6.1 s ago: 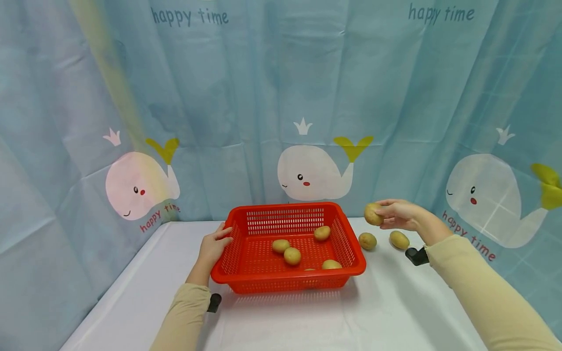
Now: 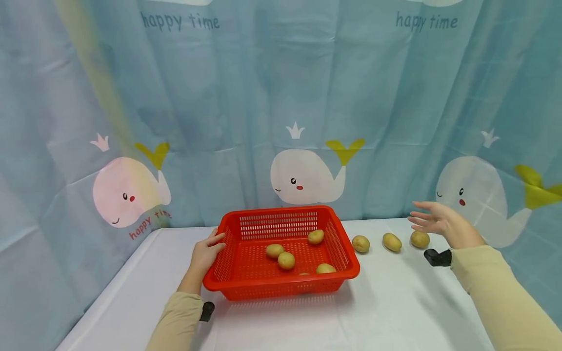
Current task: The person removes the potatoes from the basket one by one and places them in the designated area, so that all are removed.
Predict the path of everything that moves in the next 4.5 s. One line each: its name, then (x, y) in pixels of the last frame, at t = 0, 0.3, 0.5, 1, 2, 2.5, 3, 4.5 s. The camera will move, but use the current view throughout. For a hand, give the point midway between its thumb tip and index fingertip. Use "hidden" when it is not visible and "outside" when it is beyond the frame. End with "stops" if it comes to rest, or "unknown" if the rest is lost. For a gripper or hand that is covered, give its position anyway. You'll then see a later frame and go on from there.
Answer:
round yellow potato: (286, 260) (286, 260) (286, 260) (286, 260) (286, 260) (286, 260) (286, 260) (293, 250)
right hand: (419, 206) (398, 198) (385, 196) (349, 196) (301, 215) (290, 232) (280, 250) (287, 250)

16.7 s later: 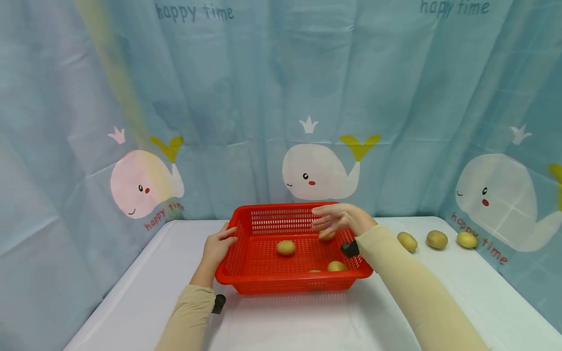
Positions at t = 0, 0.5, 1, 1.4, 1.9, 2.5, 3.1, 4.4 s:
oval yellow potato: (285, 248) (285, 248) (285, 248) (285, 248) (286, 248) (290, 246) (303, 233) (337, 228)
right hand: (309, 213) (295, 224) (285, 239) (281, 245) (282, 250) (285, 249) (298, 234) (332, 228)

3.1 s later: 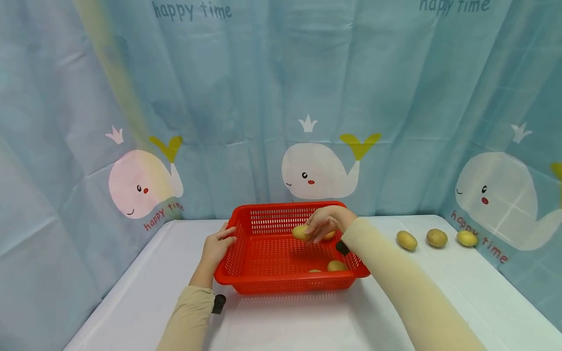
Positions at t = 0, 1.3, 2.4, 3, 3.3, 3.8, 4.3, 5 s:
oval yellow potato: (303, 233) (336, 228) (364, 229) (383, 238) (385, 247) (385, 262) (383, 271) (386, 274)
right hand: (298, 234) (332, 228) (359, 229) (376, 235) (379, 246) (379, 260) (378, 268) (378, 268)

